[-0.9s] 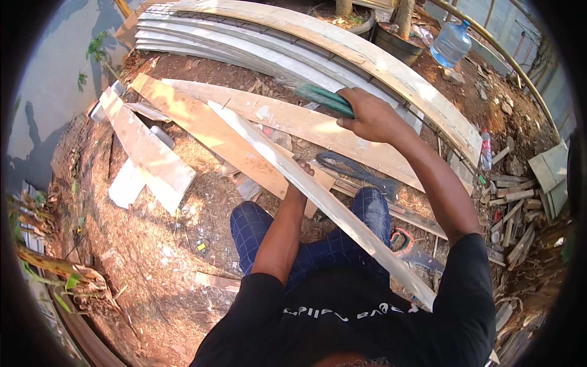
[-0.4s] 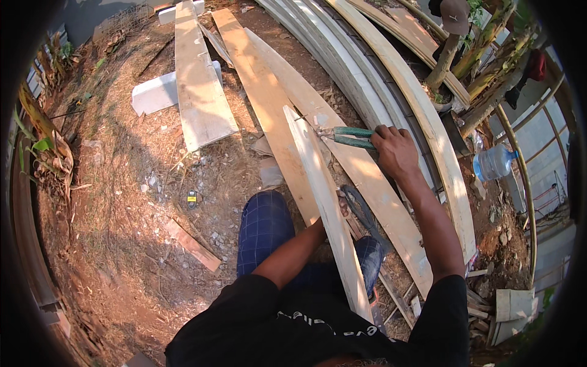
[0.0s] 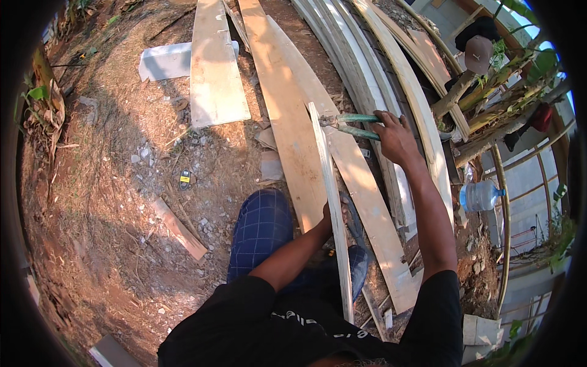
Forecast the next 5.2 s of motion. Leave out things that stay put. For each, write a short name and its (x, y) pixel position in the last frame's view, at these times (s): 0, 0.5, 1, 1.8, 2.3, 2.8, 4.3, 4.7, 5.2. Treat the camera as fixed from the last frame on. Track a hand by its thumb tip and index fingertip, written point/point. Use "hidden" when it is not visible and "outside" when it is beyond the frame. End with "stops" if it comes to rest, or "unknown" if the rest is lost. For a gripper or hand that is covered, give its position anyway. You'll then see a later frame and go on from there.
long plywood plank with a reddish-brown face: (333, 202) (335, 201) (330, 195) (353, 219) (358, 276) (402, 295) (420, 218) (508, 147) hidden
green-handled pliers: (350, 125) (350, 134) (367, 176) hidden hidden (320, 245) stops
left hand: (328, 191)/(345, 200) (326, 189)/(344, 202) (325, 190)/(341, 200) (326, 188)/(339, 193) (321, 179)/(332, 179) (369, 206)/(380, 203) (477, 264)/(429, 264) (531, 117)/(479, 130) (527, 229)/(470, 205)
right hand: (384, 137)/(373, 129) (376, 150)/(371, 144) (362, 199)/(361, 190) (393, 302)/(382, 290) (366, 349)/(376, 346) (432, 302)/(432, 310) outside (491, 346)/(490, 342) unknown

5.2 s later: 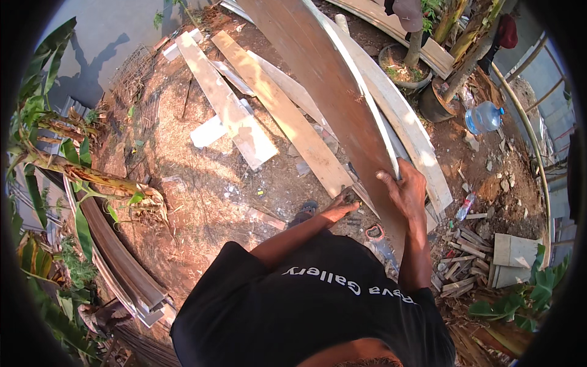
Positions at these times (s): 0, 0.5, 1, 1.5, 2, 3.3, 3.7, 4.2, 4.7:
long plywood plank with a reddish-brown face: (344, 110) (289, 98) (283, 106) (302, 147) (301, 167) (304, 165) (267, 118) (222, 96) (222, 96)
left hand: (359, 203)/(353, 187) (305, 177)/(314, 170) (251, 130)/(264, 132) (293, 169)/(295, 170) (288, 167)/(288, 174) (333, 202)/(334, 200) (260, 112)/(248, 112) (232, 155)/(225, 157) (235, 191)/(234, 192)
right hand: (378, 177)/(396, 172) (347, 124)/(350, 112) (377, 187)/(371, 197) (388, 200)/(390, 214) (363, 220)/(367, 231) (409, 311)/(418, 303) (345, 209)/(352, 202) (229, 99)/(234, 93) (369, 258)/(368, 261)

